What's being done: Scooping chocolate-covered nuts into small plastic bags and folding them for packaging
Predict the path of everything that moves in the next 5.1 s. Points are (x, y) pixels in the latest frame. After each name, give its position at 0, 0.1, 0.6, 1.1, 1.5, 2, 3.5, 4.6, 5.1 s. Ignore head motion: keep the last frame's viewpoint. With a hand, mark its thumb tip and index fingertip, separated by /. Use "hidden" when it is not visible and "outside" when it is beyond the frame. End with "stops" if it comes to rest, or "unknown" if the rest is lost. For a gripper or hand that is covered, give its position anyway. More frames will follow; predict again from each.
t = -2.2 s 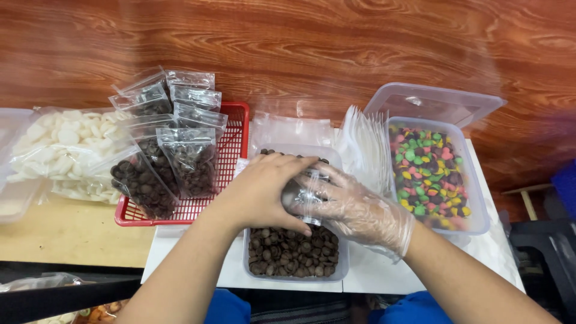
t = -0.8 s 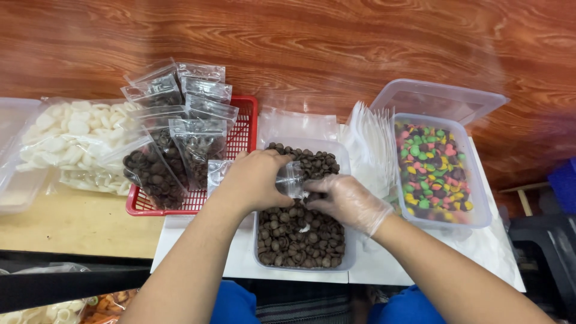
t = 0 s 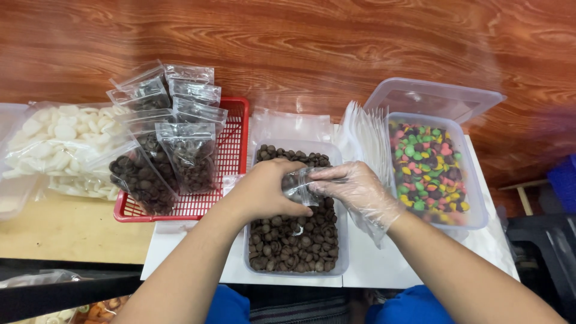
clear zip bag with chocolate pieces: (295, 186) (295, 185) (296, 178) (293, 174) (303, 192) (279, 172) (299, 180) (280, 170) (275, 175)
left hand: (308, 213)/(303, 169) (308, 214)/(303, 169) (320, 203)/(308, 163) (304, 199)/(304, 156) (311, 210)/(326, 172) (285, 192)/(287, 155) (312, 205)/(313, 161) (291, 197)/(291, 145) (271, 214)/(281, 158)
right hand: (312, 188)/(312, 173) (310, 187)/(312, 172) (311, 170)/(316, 162) (319, 173)/(316, 168) (310, 216)/(294, 203) (298, 219)/(294, 199) (315, 184)/(322, 150) (291, 233)/(285, 220) (293, 231)/(293, 224)

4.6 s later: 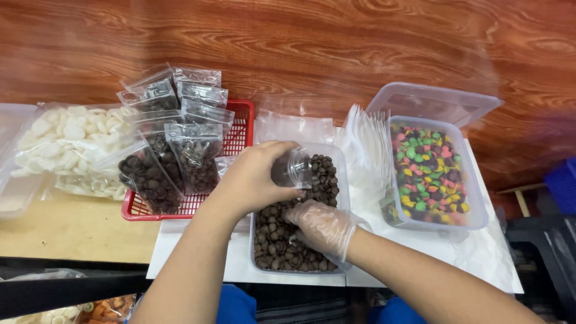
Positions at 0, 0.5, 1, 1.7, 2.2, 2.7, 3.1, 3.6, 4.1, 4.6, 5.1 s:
clear zip bag with chocolate pieces: (288, 170) (282, 175) (286, 180) (302, 180) (282, 163) (282, 164) (288, 178) (301, 177) (296, 174) (310, 190) (304, 190)
left hand: (298, 197)/(298, 146) (279, 212)/(288, 159) (290, 210)/(294, 157) (312, 209)/(308, 158) (302, 181)/(302, 152) (294, 187)/(292, 149) (298, 209)/(299, 157) (316, 206)/(310, 154) (315, 196)/(314, 156) (329, 221)/(336, 166) (280, 224)/(303, 174)
right hand: (295, 234)/(289, 221) (297, 231)/(298, 225) (311, 192)/(310, 182) (317, 189)/(316, 167) (312, 233)/(299, 207) (307, 226)/(300, 220) (317, 191)/(313, 180) (324, 181)/(322, 154) (314, 193)/(305, 178) (301, 230)/(290, 207) (315, 203)/(298, 192)

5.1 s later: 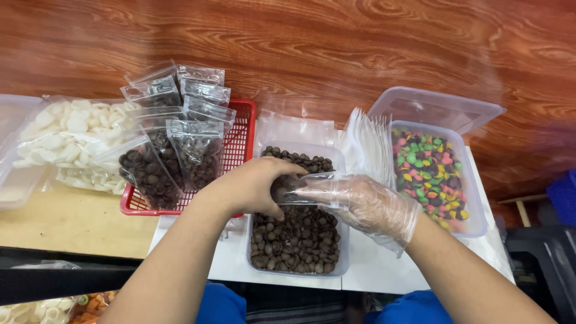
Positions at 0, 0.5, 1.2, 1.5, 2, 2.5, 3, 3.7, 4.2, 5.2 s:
clear zip bag with chocolate pieces: (304, 190) (307, 190) (303, 178) (299, 176) (291, 177) (296, 167) (301, 171) (299, 183) (303, 188) (308, 177)
left hand: (279, 223)/(304, 174) (277, 210)/(297, 177) (276, 166)/(273, 160) (269, 163)/(268, 155) (277, 155)/(272, 143) (275, 143)/(267, 129) (277, 166)/(277, 136) (285, 210)/(288, 164) (285, 211)/(288, 176) (280, 159)/(283, 171)
right hand: (315, 203)/(298, 192) (329, 203)/(309, 185) (321, 205)/(300, 188) (316, 207)/(300, 185) (314, 210)/(297, 189) (329, 192)/(312, 170) (328, 203)/(314, 190) (331, 211)/(310, 203) (332, 211)/(313, 205) (342, 178)/(322, 170)

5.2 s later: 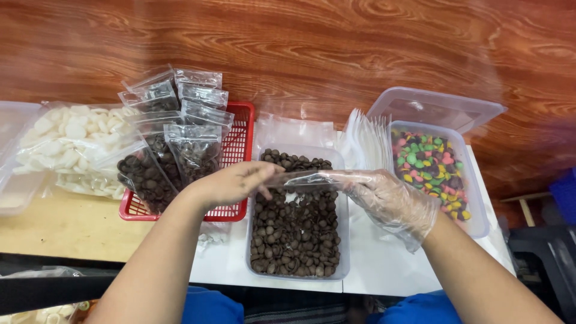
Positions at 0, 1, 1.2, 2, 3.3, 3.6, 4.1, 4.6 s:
clear zip bag with chocolate pieces: (306, 181) (304, 171) (302, 171) (306, 176) (307, 176) (306, 174) stops
left hand: (277, 163)/(281, 174) (275, 160)/(278, 158) (276, 162)/(280, 165) (277, 176)/(282, 173) (278, 180)/(286, 164) (275, 177)/(284, 164) (280, 170)/(281, 166) (279, 176)/(280, 178)
right hand: (340, 182)/(320, 174) (340, 175)/(331, 152) (343, 170)/(331, 151) (338, 174)/(326, 158) (346, 173)/(334, 159) (345, 173)/(332, 158) (351, 165)/(339, 149) (344, 168)/(331, 153)

